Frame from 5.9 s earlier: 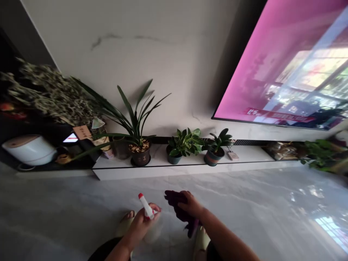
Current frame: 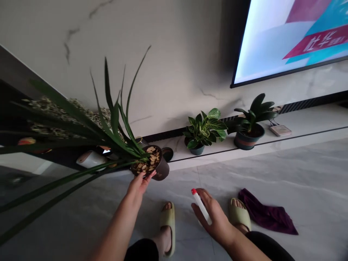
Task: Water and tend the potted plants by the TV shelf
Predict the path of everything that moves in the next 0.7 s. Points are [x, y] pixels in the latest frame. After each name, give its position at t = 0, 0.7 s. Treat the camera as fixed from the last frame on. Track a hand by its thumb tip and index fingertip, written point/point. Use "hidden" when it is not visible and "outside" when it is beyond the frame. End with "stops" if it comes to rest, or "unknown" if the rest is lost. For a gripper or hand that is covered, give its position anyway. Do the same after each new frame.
white spray bottle with red nozzle: [203, 212] [220, 207]
long-leaved plant in dark pot: [151, 161] [179, 185]
left hand: [147, 173]/[148, 166] [180, 195]/[175, 189]
right hand: [195, 203]/[190, 194] [213, 194]/[211, 187]

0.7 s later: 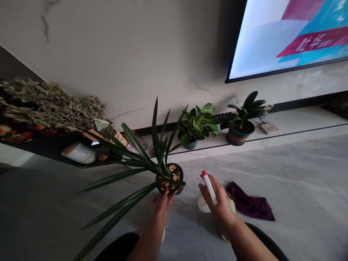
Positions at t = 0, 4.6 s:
long-leaved plant in dark pot: [170, 178] [173, 191]
left hand: [171, 188]/[166, 182] outside

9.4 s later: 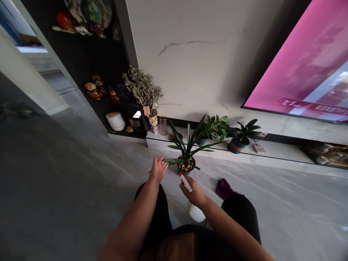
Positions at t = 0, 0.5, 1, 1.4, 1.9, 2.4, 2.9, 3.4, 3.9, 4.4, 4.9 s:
white spray bottle with red nozzle: [194, 203] [201, 204] [198, 201] [203, 202] [203, 199] [193, 202] [182, 204] [181, 206] [186, 203] [189, 201] [192, 199]
left hand: [155, 158]/[164, 154] [156, 157]/[166, 157] [158, 157]/[167, 157] [158, 157]/[166, 157] [157, 158]/[164, 157] [141, 167]/[145, 163] [155, 171]/[151, 163] [157, 172]/[155, 162] stops
right hand: [181, 185]/[180, 183] [189, 182]/[189, 184] [186, 183]/[186, 183] [191, 180]/[191, 181] [195, 177]/[195, 179] [183, 187]/[181, 181] [169, 188]/[168, 188] [168, 188]/[167, 189] [172, 185]/[173, 186] [176, 180]/[178, 183] [181, 177]/[182, 180]

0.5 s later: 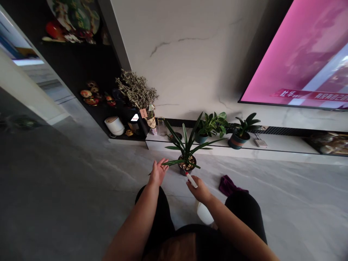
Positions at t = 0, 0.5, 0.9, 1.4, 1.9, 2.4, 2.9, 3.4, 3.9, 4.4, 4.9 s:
white spray bottle with red nozzle: [202, 204] [198, 201] [204, 201] [204, 198] [194, 202] [182, 205] [182, 206] [187, 203] [190, 201] [193, 199] [196, 198]
left hand: [155, 159]/[165, 158] [156, 159]/[166, 158] [157, 159]/[165, 158] [156, 160]/[163, 158] [140, 170]/[144, 166] [154, 173]/[151, 165] [157, 174]/[154, 164] stops
right hand: [188, 182]/[188, 184] [186, 183]/[185, 184] [191, 180]/[191, 181] [195, 177]/[195, 179] [183, 187]/[181, 182] [168, 190]/[168, 189] [168, 190]/[167, 191] [173, 186]/[173, 187] [176, 181]/[178, 183] [181, 178]/[182, 180] [184, 176]/[184, 177]

